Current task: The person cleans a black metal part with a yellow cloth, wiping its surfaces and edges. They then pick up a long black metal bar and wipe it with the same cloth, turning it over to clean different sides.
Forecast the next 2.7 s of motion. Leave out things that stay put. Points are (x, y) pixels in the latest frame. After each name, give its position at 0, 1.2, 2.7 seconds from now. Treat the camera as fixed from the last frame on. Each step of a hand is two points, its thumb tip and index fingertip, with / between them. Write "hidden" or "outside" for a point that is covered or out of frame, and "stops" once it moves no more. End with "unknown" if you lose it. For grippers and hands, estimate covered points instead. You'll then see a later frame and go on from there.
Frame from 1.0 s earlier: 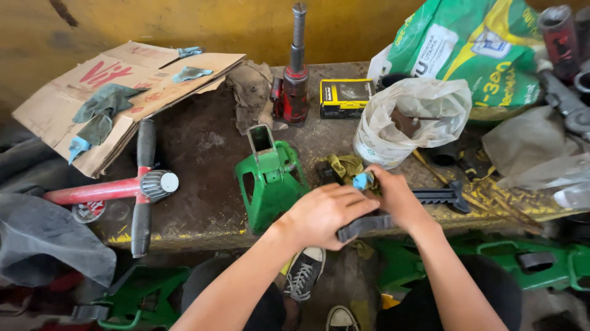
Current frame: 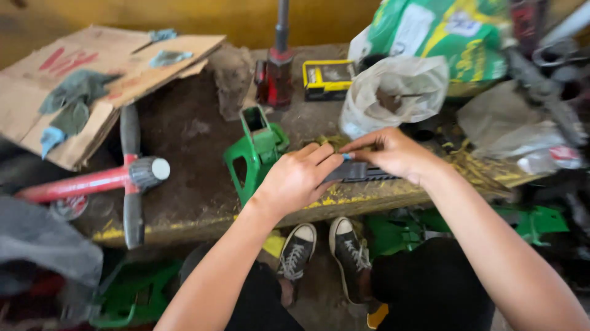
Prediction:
black toothed metal jack stand bar: (345, 170) (332, 191) (331, 207)
small blue and yellowish rag: (348, 155) (325, 160) (327, 176)
left hand: (333, 186)/(340, 162) (320, 204)/(329, 186) (335, 245)/(340, 234)
right hand: (351, 157)/(341, 153) (327, 160)/(321, 154) (328, 179)/(323, 174)

